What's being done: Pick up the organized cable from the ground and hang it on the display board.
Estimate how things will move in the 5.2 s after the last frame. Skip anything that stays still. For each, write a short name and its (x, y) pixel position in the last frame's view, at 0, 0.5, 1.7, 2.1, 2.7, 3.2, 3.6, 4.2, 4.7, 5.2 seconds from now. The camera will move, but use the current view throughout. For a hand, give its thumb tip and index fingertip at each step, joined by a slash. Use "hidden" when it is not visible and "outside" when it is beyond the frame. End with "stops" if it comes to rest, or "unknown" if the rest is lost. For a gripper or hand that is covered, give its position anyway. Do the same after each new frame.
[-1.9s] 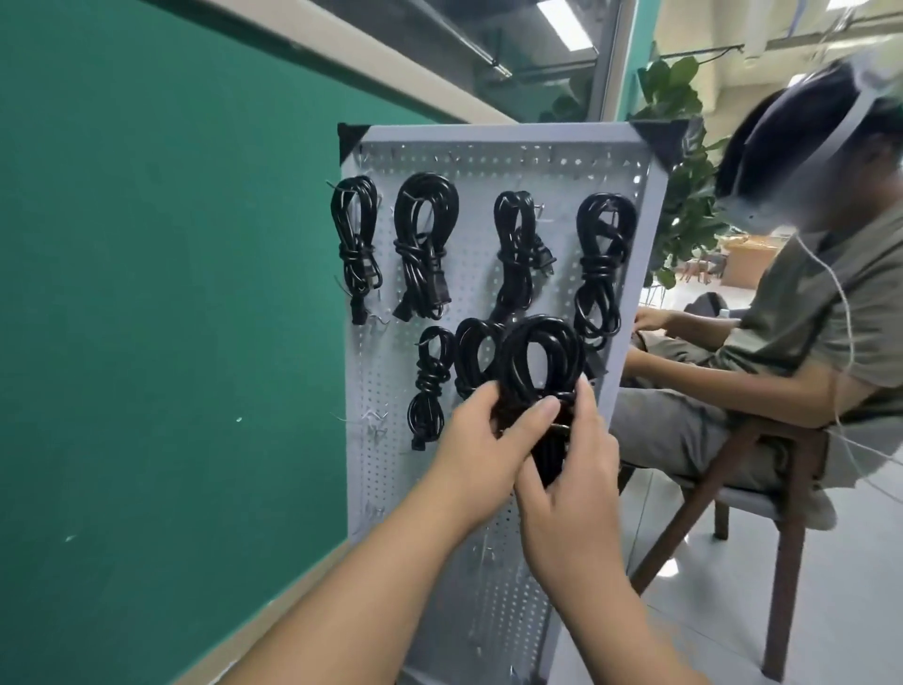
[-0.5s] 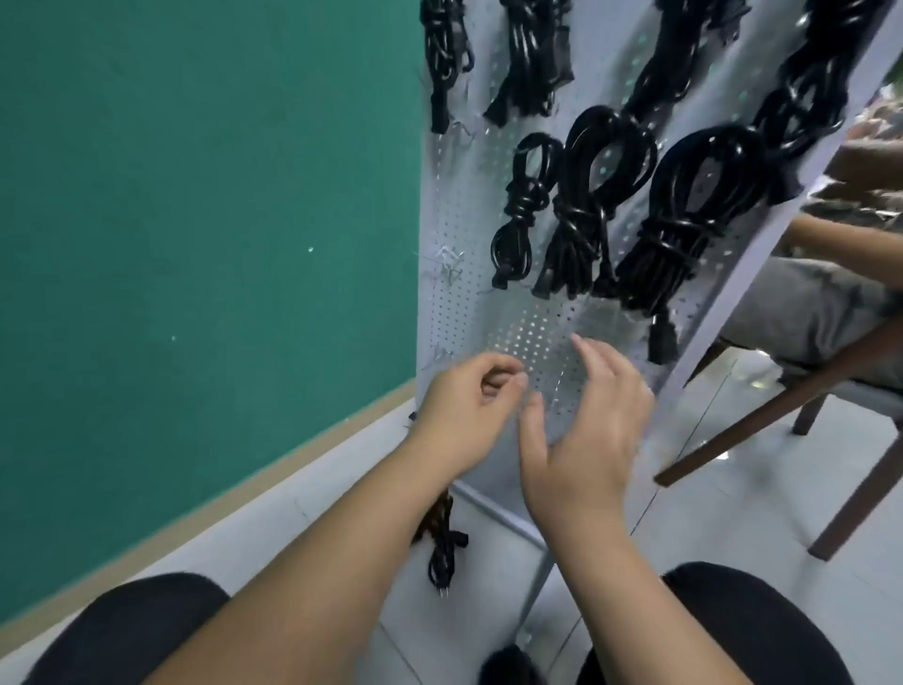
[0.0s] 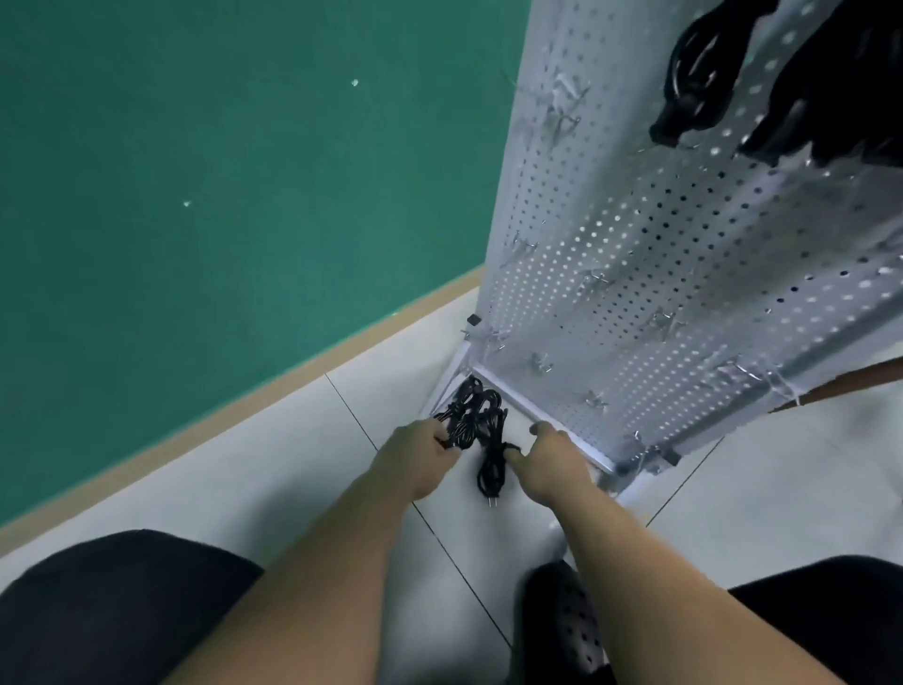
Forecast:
small bundled black cable: (492, 455) (492, 448) (491, 371) (490, 299) (479, 181) (484, 131) (498, 149) (523, 191) (518, 176) (518, 176)
left hand: (462, 451)/(450, 442) (459, 463)/(451, 454) (488, 375)/(498, 377) (472, 292)/(491, 285) (453, 176)/(478, 155) (460, 116)/(470, 104) (491, 158)/(493, 131) (513, 224)/(509, 173) (465, 283)/(456, 250) (426, 418)/(425, 387)
right hand: (507, 449)/(532, 435) (485, 457)/(506, 447) (490, 386)/(488, 376) (498, 307)/(502, 275) (498, 185)/(486, 149) (489, 107)/(487, 87) (504, 125)/(497, 131) (535, 181)/(513, 176) (515, 248)/(529, 221) (471, 434)/(486, 431)

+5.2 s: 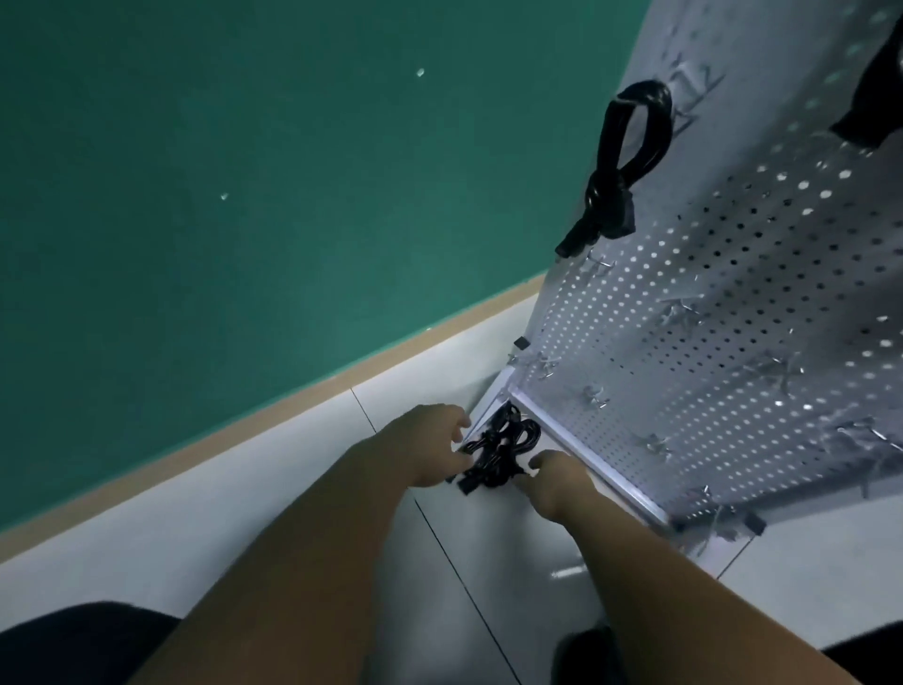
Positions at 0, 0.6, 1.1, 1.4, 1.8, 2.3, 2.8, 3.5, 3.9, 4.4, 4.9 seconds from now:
small bundled black cable: (502, 453) (506, 456) (531, 450) (528, 377) (588, 307) (707, 267) (720, 267) (742, 236) (732, 247) stops
left hand: (471, 456)/(468, 418) (458, 467)/(452, 447) (485, 446)/(476, 418) (538, 368)/(535, 368) (615, 320)/(617, 304) (732, 249)/(705, 226) (715, 261)/(726, 233) (678, 284)/(683, 244) (494, 419)/(495, 398) (457, 465)/(450, 445) (437, 457)/(431, 443)
right hand: (516, 474)/(531, 471) (496, 467)/(510, 473) (528, 468)/(535, 461) (523, 408)/(529, 381) (615, 345)/(618, 298) (796, 282)/(786, 251) (777, 290)/(771, 252) (707, 321)/(774, 247) (530, 425)/(531, 390) (487, 466)/(501, 460) (480, 438)/(485, 451)

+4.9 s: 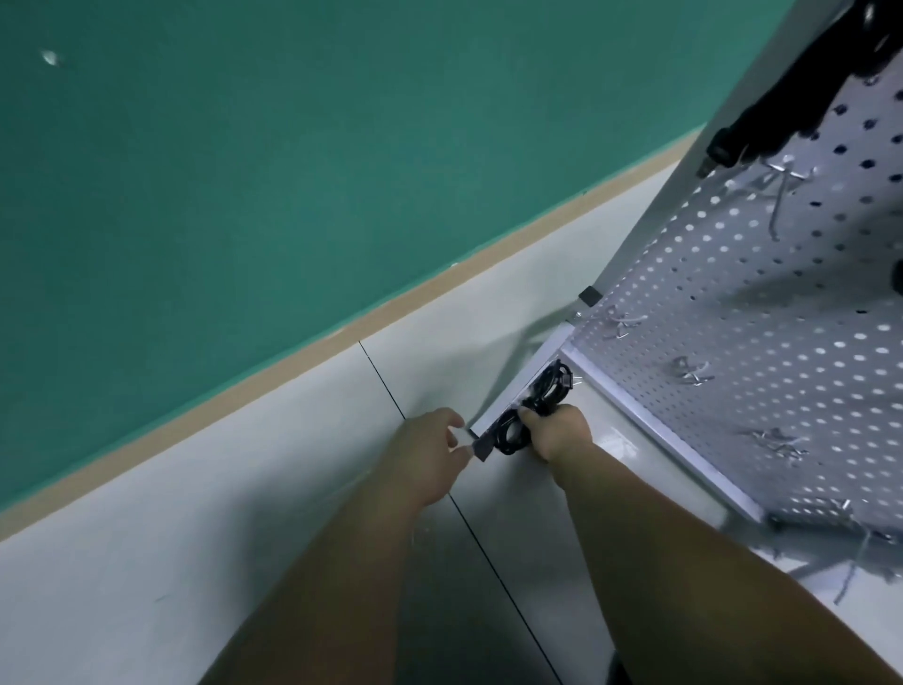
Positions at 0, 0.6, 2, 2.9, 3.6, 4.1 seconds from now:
small bundled black cable: (531, 410) (543, 424) hidden hidden hidden hidden
left hand: (469, 444)/(461, 422) (514, 425)/(496, 387) unknown
right hand: (522, 409)/(528, 426) (539, 431)/(552, 421) unknown

